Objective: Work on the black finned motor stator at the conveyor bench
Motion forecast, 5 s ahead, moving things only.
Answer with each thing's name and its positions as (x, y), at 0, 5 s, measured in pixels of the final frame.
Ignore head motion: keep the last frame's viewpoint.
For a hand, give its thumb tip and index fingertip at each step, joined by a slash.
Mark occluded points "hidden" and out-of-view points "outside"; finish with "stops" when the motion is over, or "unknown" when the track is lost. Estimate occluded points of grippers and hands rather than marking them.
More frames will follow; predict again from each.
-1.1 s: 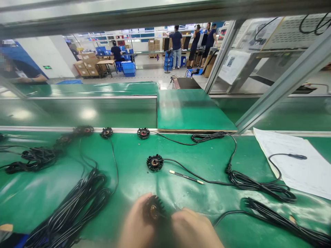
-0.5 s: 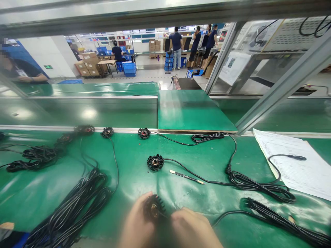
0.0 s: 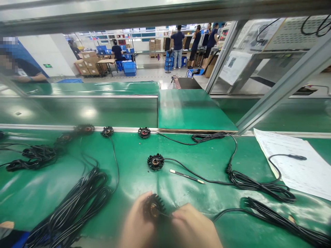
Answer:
black finned motor stator with cable: (154, 208) (156, 220)
left hand: (152, 219)/(153, 194) (156, 220)/(162, 205)

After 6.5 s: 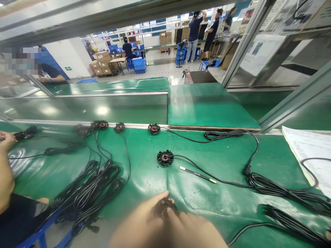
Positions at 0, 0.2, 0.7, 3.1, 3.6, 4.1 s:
black finned motor stator with cable: (166, 209) (166, 209) (166, 207) (167, 218) (166, 221) (166, 220)
left hand: (165, 219)/(170, 193) (165, 219)/(170, 192) (166, 217)/(169, 191) (169, 221)/(174, 210) (170, 233)/(172, 213) (170, 222)/(171, 211)

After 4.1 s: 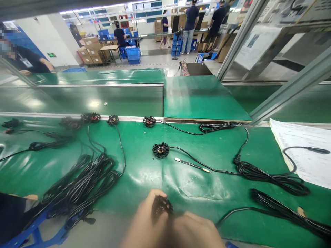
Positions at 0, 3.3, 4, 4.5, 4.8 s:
black finned motor stator with cable: (162, 208) (160, 218) (162, 214) (162, 211) (161, 209)
left hand: (166, 209)/(167, 200) (174, 224)/(167, 214) (175, 222)/(168, 211) (175, 220)/(167, 212) (176, 224)/(167, 210)
right hand: (175, 221)/(173, 228) (178, 227)/(174, 227) (177, 225)/(177, 230) (182, 222)/(176, 222) (177, 221)/(174, 222)

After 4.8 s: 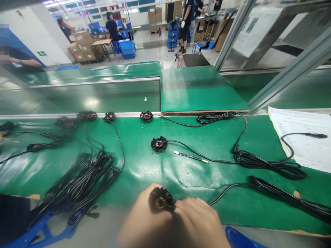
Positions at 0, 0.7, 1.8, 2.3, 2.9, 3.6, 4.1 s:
black finned motor stator with cable: (161, 200) (158, 195) (159, 202) (163, 206) (163, 207) (164, 200) (165, 201)
left hand: (176, 214)/(167, 201) (168, 207)/(162, 190) (172, 213)/(166, 200) (173, 211)/(173, 203) (171, 210)/(172, 205) (175, 205)/(171, 199) (176, 205)/(172, 199)
right hand: (178, 211)/(174, 212) (176, 201)/(173, 205) (177, 209)/(178, 219) (179, 211)/(177, 213) (180, 217)/(170, 204) (176, 212)/(171, 206) (177, 214)/(173, 215)

